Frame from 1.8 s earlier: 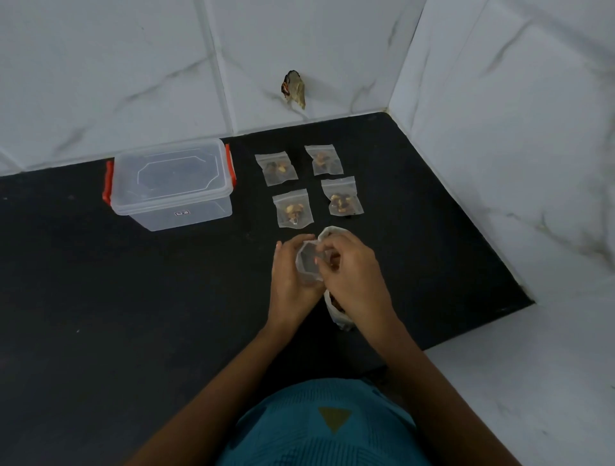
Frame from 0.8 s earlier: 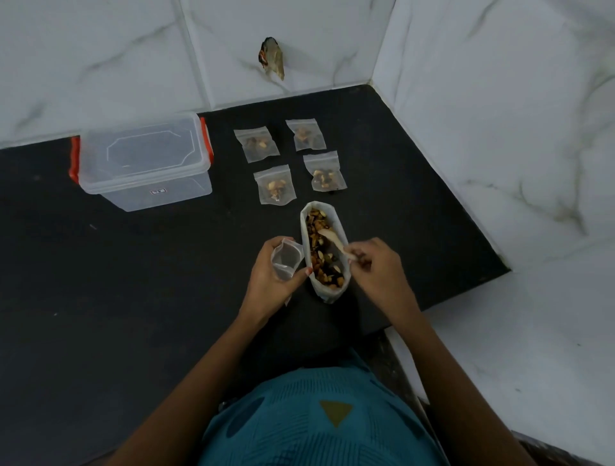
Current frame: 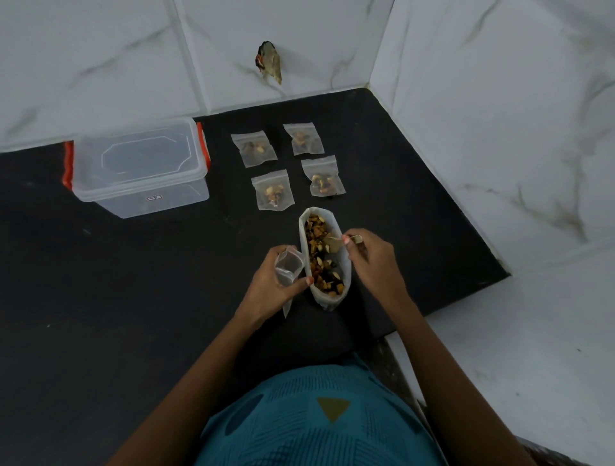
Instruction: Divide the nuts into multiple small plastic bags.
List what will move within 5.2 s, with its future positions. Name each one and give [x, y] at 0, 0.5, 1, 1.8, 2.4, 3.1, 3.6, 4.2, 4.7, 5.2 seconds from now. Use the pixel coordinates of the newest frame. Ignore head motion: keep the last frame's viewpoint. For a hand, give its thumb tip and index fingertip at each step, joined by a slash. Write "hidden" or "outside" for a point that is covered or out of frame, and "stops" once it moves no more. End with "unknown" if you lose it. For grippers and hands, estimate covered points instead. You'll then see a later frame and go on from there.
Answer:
wooden spoon: [344, 241] [348, 251] [357, 246] [333, 236] [329, 232] [338, 253] [347, 260] [364, 253] [357, 233] [335, 239]
small zip bag: [289, 269] [297, 270] [291, 265] [306, 245] [304, 241] [286, 259] [297, 271] [293, 263] [307, 245] [310, 244]
left hand: [311, 278]/[297, 246] [317, 276]/[306, 248] [312, 274]/[298, 242] [326, 255]/[301, 220] [326, 250]/[303, 218] [309, 265]/[290, 237] [317, 278]/[303, 251] [314, 273]/[297, 242] [328, 257]/[308, 220] [330, 254]/[309, 220]
right hand: [346, 239]/[340, 234] [365, 244]/[355, 246] [380, 240]/[370, 240] [345, 226]/[338, 225] [338, 230]/[332, 223] [348, 254]/[343, 249] [364, 253]/[355, 256] [384, 248]/[375, 246] [379, 223]/[367, 222] [344, 241]/[339, 231]

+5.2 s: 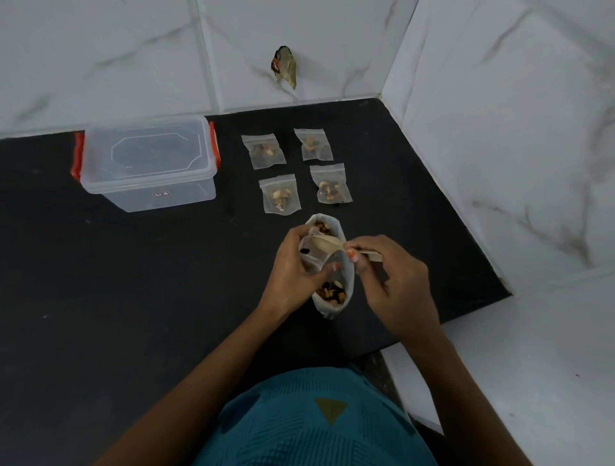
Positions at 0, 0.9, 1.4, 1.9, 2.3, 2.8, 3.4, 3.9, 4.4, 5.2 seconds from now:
wooden spoon: [344, 250] [347, 272] [353, 276] [357, 275] [367, 268] [362, 248] [342, 256] [338, 263] [349, 260] [344, 312]
small zip bag: [316, 252] [297, 275] [298, 276] [298, 276] [299, 272] [311, 259] [311, 255] [315, 263] [298, 257] [313, 262]
left hand: [336, 263]/[317, 228] [313, 283]/[303, 256] [314, 282]/[305, 256] [316, 283]/[306, 257] [315, 285]/[301, 252] [328, 273]/[311, 236] [331, 265]/[312, 233] [337, 273]/[325, 240] [317, 269]/[303, 235] [342, 275]/[320, 236]
right hand: [354, 253]/[348, 242] [358, 270]/[351, 268] [374, 272]/[364, 272] [375, 271]/[365, 271] [389, 266]/[379, 264] [383, 242]/[371, 241] [355, 259]/[348, 248] [349, 262]/[342, 256] [361, 267]/[352, 257] [320, 285]/[319, 259]

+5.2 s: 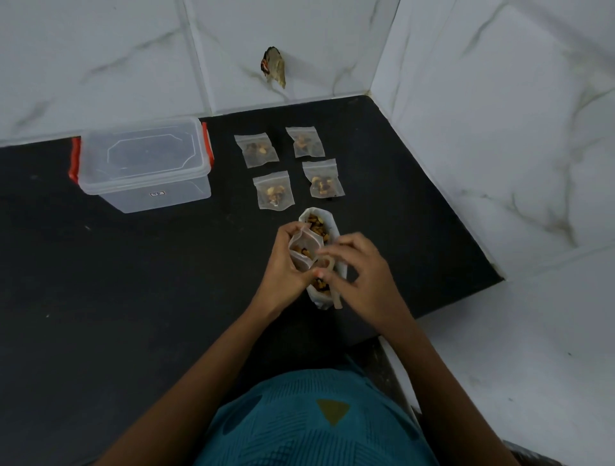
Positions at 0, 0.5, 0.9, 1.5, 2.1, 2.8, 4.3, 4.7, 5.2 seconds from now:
small zip bag: [306, 250] [323, 244] [329, 239] [340, 252] [333, 250] [319, 258] [328, 243] [333, 240] [328, 224]
left hand: [334, 262]/[312, 226] [307, 225]/[314, 217] [311, 210]/[318, 208] [318, 220]/[324, 217] [332, 222]/[337, 217] [324, 230]/[328, 225] [313, 217]/[317, 222] [321, 217]/[330, 213] [314, 201]/[320, 204]
right hand: [312, 270]/[311, 247] [346, 232]/[340, 222] [340, 222]/[352, 218] [347, 227]/[356, 222] [355, 224]/[353, 214] [341, 229]/[332, 228] [336, 222]/[332, 216] [330, 219]/[328, 210] [343, 201]/[338, 199]

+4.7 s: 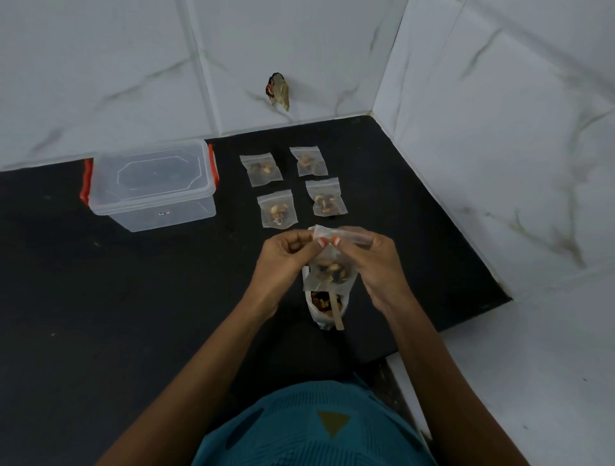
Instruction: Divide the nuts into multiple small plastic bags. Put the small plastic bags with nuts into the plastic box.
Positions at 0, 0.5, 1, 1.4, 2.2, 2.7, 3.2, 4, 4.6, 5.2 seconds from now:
small zip bag: [333, 260] [329, 244] [340, 209] [355, 170] [349, 155] stops
clear plastic box with red handles: [154, 197] [154, 197] [154, 197] [154, 197] [154, 197] [154, 197] [154, 197] [161, 193] [156, 284] [149, 321]
clear plastic lid: [152, 176] [152, 176] [152, 176] [152, 176] [152, 176] [152, 176] [152, 176] [150, 176] [150, 279] [151, 317]
left hand: [322, 238]/[330, 234] [315, 221]/[320, 225] [320, 191]/[329, 186] [347, 170]/[332, 153] [338, 154]/[338, 149] [309, 160]/[293, 134] [173, 169]/[155, 159] [108, 180]/[77, 158] [96, 289]/[53, 253] [99, 329]/[65, 290]
right hand: [330, 240]/[329, 231] [343, 222]/[338, 220] [351, 201]/[345, 185] [366, 168]/[365, 161] [364, 156]/[359, 145] [319, 162]/[329, 132] [214, 177]/[222, 141] [195, 164]/[211, 147] [208, 264]/[227, 233] [207, 301]/[229, 270]

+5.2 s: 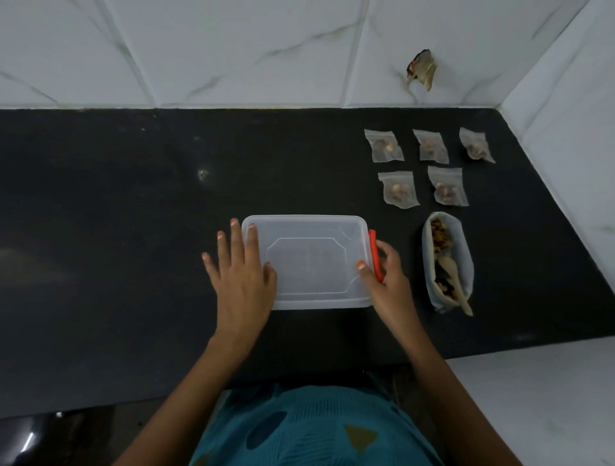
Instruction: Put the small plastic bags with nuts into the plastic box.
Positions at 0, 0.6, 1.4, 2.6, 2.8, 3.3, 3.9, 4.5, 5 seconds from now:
clear plastic lid: [307, 261] [307, 262] [307, 262] [310, 263] [310, 263] [309, 261] [314, 250] [298, 179] [300, 191]
left hand: [268, 260]/[247, 221] [352, 262]/[337, 218] [249, 246]/[235, 226] [224, 213]/[260, 227] [224, 212]/[264, 229] [244, 220]/[248, 219] [254, 234]/[249, 227] [253, 170]/[247, 175] [261, 179]/[246, 171]
right hand: [360, 258]/[375, 235] [376, 246]/[363, 251] [280, 257]/[299, 214] [280, 212]/[282, 213] [283, 215]/[284, 221] [297, 207]/[296, 187] [381, 231]/[381, 213] [344, 171]/[348, 164] [340, 182]/[345, 180]

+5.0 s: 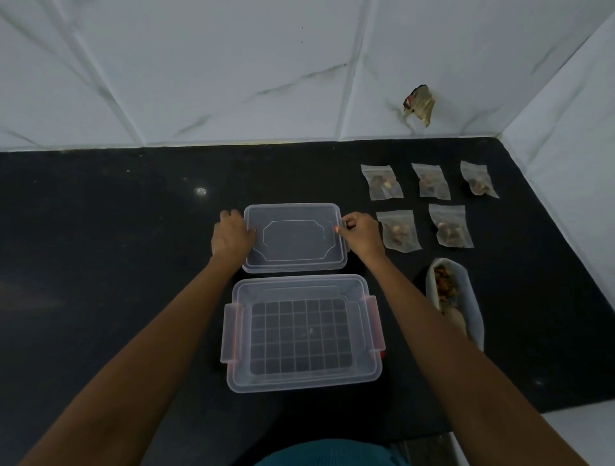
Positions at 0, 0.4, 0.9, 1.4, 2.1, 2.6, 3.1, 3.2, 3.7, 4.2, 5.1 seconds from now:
small zip bag: [399, 231] [399, 231] [403, 230] [411, 228] [336, 278] [278, 331] [282, 324] [282, 327] [287, 336] [281, 331] [281, 331]
small zip bag: [451, 227] [451, 227] [447, 226] [450, 225] [420, 256] [337, 324] [318, 328] [318, 332] [317, 337] [326, 339] hidden
left hand: [252, 226]/[236, 216] [349, 202]/[331, 186] [403, 220]/[372, 219] [409, 226]/[396, 221] [333, 272]/[325, 263] [280, 320]/[259, 283] [279, 320]/[276, 302] [275, 326]/[275, 305] [279, 322]/[285, 301] [303, 311]/[294, 293] [440, 174]/[418, 175]
right hand: [336, 226]/[342, 222] [388, 208]/[393, 198] [461, 224]/[474, 223] [452, 227]/[460, 225] [424, 262]/[416, 255] [336, 324]/[348, 298] [324, 326]/[333, 320] [323, 318]/[329, 325] [312, 325]/[307, 307] [323, 319]/[315, 290] [481, 183]/[486, 185]

